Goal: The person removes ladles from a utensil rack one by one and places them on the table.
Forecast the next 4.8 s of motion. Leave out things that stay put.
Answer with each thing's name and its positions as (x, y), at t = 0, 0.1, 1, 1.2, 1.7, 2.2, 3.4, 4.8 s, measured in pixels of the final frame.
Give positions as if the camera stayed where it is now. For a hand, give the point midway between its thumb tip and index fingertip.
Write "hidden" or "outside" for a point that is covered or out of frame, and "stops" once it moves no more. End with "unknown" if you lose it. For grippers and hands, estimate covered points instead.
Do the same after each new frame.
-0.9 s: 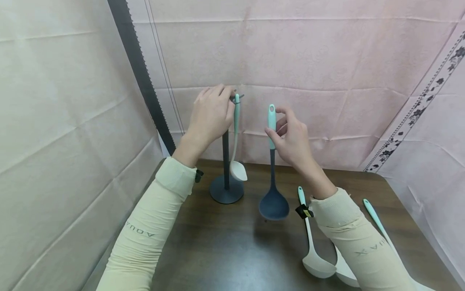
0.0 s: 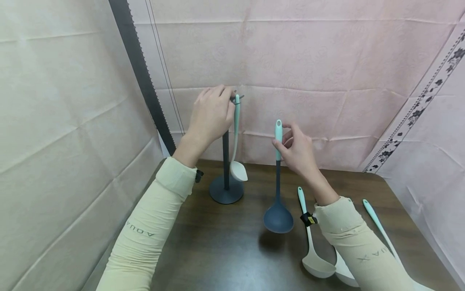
dark ladle with mint handle: (278, 183) (278, 185) (281, 198) (280, 200) (279, 207) (280, 211) (282, 224) (282, 232)
right hand: (276, 133) (276, 134) (277, 150) (277, 154) (277, 160) (277, 166) (279, 182) (278, 194)

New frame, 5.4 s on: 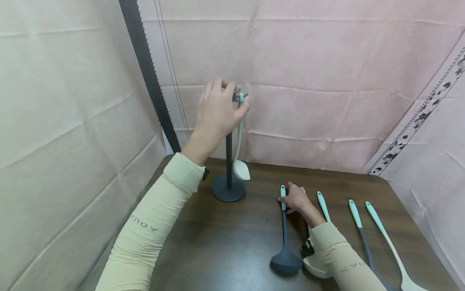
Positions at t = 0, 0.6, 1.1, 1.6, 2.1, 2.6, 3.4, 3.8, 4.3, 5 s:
right hand: (280, 193) (281, 186) (266, 160) (262, 151) (264, 142) (258, 135) (245, 112) (240, 103) (234, 103) (234, 103)

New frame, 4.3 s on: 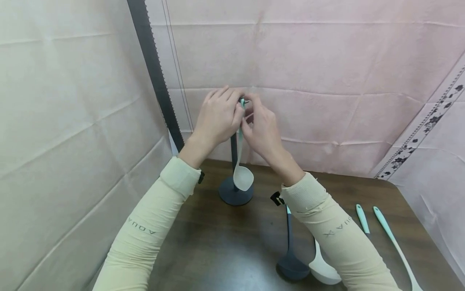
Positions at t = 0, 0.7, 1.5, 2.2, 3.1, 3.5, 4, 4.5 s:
white ladle with mint handle: (240, 149) (247, 149) (254, 152) (256, 153) (263, 154) stops
right hand: (240, 106) (240, 105) (244, 106) (244, 106) (252, 107) (255, 107) (255, 107) (259, 106)

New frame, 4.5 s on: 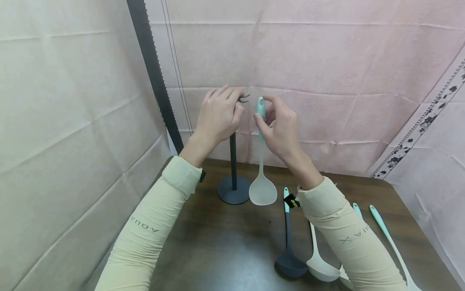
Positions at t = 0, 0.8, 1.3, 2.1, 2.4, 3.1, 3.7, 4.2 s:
white ladle with mint handle: (262, 156) (264, 165) (264, 173) (264, 183) (263, 189) (262, 200) (264, 208) (265, 212)
right hand: (257, 106) (264, 112) (267, 121) (267, 130) (266, 136) (263, 150) (266, 159) (267, 166)

